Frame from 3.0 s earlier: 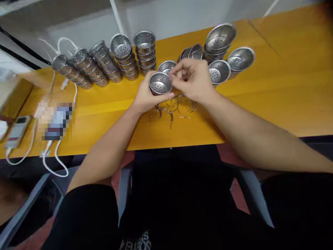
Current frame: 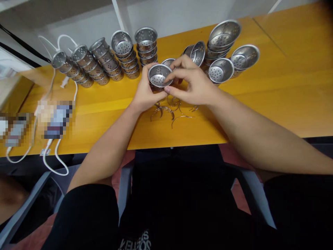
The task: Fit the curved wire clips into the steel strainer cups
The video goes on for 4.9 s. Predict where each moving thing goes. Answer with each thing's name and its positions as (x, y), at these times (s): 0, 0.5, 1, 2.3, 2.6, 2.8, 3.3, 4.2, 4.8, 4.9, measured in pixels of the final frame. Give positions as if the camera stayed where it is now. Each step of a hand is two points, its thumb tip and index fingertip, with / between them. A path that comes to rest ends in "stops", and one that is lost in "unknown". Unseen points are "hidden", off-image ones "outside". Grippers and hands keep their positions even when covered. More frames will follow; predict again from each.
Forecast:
perforated steel strainer cup: (160, 77) (171, 59) stops
perforated steel strainer cup: (221, 71) (221, 71) (221, 71) (170, 85) (160, 78) (163, 81) (165, 84) (161, 79) stops
curved wire clip: hidden hidden hidden hidden hidden hidden (189, 94) (180, 69) (177, 73) (176, 76)
left hand: (168, 92)/(158, 62) (166, 87)/(157, 66) (165, 86)/(160, 73) (173, 103)/(170, 72) (168, 89)/(159, 70) (172, 92)/(163, 74) (173, 98)/(167, 80) (169, 91)/(159, 69) (167, 87)/(158, 69) (166, 90)/(159, 69)
right hand: (160, 96)/(165, 86) (168, 69)/(171, 68) (177, 64)/(174, 59) (175, 79)/(179, 78) (191, 93)/(194, 93) (194, 94)/(194, 97) (195, 92)/(194, 96) (182, 66)/(177, 67) (174, 70)/(172, 69) (169, 75)/(171, 75)

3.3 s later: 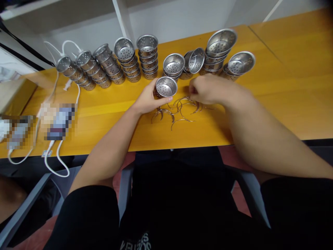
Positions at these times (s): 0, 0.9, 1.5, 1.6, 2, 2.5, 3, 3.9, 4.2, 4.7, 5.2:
perforated steel strainer cup: (166, 88) (161, 83) (161, 82) (161, 82) (161, 82) (161, 83) (159, 85) (167, 88) (166, 87) (164, 86) (161, 86)
curved wire clip: (188, 97) (180, 73) (177, 78) (176, 81) (184, 85) (183, 67) (185, 65) (171, 81) (171, 81) (167, 82) (166, 87)
left hand: (173, 101)/(168, 84) (170, 94)/(159, 73) (167, 91)/(159, 73) (166, 94)/(159, 73) (164, 93)/(158, 73) (165, 97)/(157, 75) (168, 98)/(158, 76) (175, 104)/(165, 77) (175, 104)/(164, 79) (172, 98)/(163, 78) (167, 101)/(164, 78)
right hand: (194, 95)/(194, 99) (182, 71)/(177, 72) (174, 75)/(173, 73) (169, 79)/(171, 79) (172, 74)/(181, 73) (179, 71)/(179, 71) (176, 66)/(185, 67) (162, 82)/(174, 81) (161, 81)/(174, 81) (160, 79)/(168, 80) (167, 93)/(171, 87)

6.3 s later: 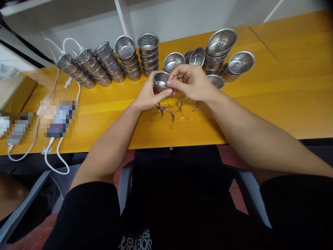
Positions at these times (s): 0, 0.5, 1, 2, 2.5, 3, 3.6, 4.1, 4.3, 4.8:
perforated steel strainer cup: (162, 81) (162, 78) (164, 71) (192, 81) stops
perforated steel strainer cup: (215, 82) (215, 82) (215, 82) (215, 82) (215, 82) (216, 85) (165, 82) (160, 80) stops
left hand: (168, 94)/(165, 77) (167, 94)/(163, 71) (166, 86)/(158, 60) (165, 86)/(163, 77) (166, 87)/(164, 79) (167, 86)/(164, 79) (168, 95)/(163, 71) (165, 93)/(157, 72) stops
right hand: (163, 86)/(168, 83) (165, 89)/(162, 83) (166, 82)/(169, 76) (203, 85)/(200, 85) (200, 86)/(201, 83) (214, 90)/(217, 89) (176, 89)/(176, 90) (192, 97)/(190, 97) (190, 97)/(188, 100) (187, 92)/(184, 93)

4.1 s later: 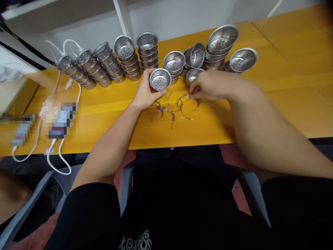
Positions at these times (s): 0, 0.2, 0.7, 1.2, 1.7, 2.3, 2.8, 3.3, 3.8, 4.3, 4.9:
perforated steel strainer cup: (160, 80) (160, 79) (159, 79) (158, 81) (165, 91) (165, 89) (160, 84) (161, 79) (167, 83) (166, 85) (164, 84)
curved wire clip: hidden (187, 96) (185, 93) (177, 80) (181, 71) (173, 77) (179, 66) (181, 63) (172, 76) (169, 80) (167, 84)
left hand: (165, 93)/(157, 71) (164, 93)/(157, 70) (163, 94)/(157, 70) (166, 94)/(158, 71) (174, 106)/(171, 81) (174, 103)/(169, 77) (171, 98)/(164, 75) (167, 93)/(161, 67) (173, 98)/(166, 72) (175, 97)/(168, 76) (171, 96)/(169, 75)
right hand: (193, 96)/(191, 96) (191, 96)/(188, 99) (188, 91)/(184, 92) (177, 79)/(177, 80) (179, 72)/(179, 70) (167, 76)/(168, 77) (175, 62)/(174, 65) (175, 61)/(178, 67) (165, 76)/(172, 79) (164, 75)/(167, 79) (167, 88)/(172, 82)

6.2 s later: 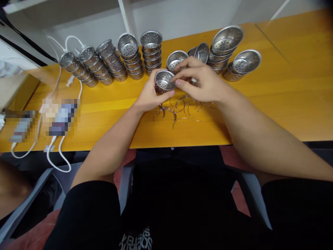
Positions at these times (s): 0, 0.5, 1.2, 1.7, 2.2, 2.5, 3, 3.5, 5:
perforated steel strainer cup: (164, 81) (169, 83) (194, 60) (203, 71) (201, 71) stops
left hand: (169, 97)/(167, 72) (170, 99)/(169, 74) (172, 89)/(166, 64) (170, 90)/(168, 73) (169, 92)/(169, 76) (169, 88)/(166, 74) (161, 81)/(157, 67) (161, 82)/(157, 71) (161, 84)/(159, 71)
right hand: (174, 84)/(169, 86) (171, 91)/(171, 93) (187, 74)/(202, 74) (209, 80)/(210, 80) (200, 82)/(201, 79) (199, 67)/(200, 70) (179, 70)/(173, 56) (155, 57)/(154, 47) unknown

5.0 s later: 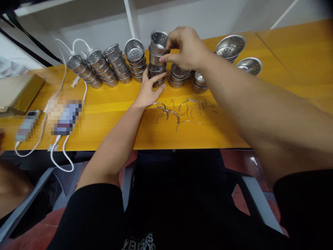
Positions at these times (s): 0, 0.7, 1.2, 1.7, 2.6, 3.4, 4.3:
short stack of steel strainer cups: hidden (198, 47) (187, 61) (168, 82) (153, 72) (158, 76) (157, 79)
curved wire clip: hidden hidden hidden hidden hidden (168, 106) (171, 97)
left hand: (165, 87)/(163, 74) (157, 89)/(160, 84) (169, 94)/(165, 73) (175, 100)/(170, 73) (164, 78)/(151, 66) (171, 83)/(158, 66) (166, 93)/(157, 69)

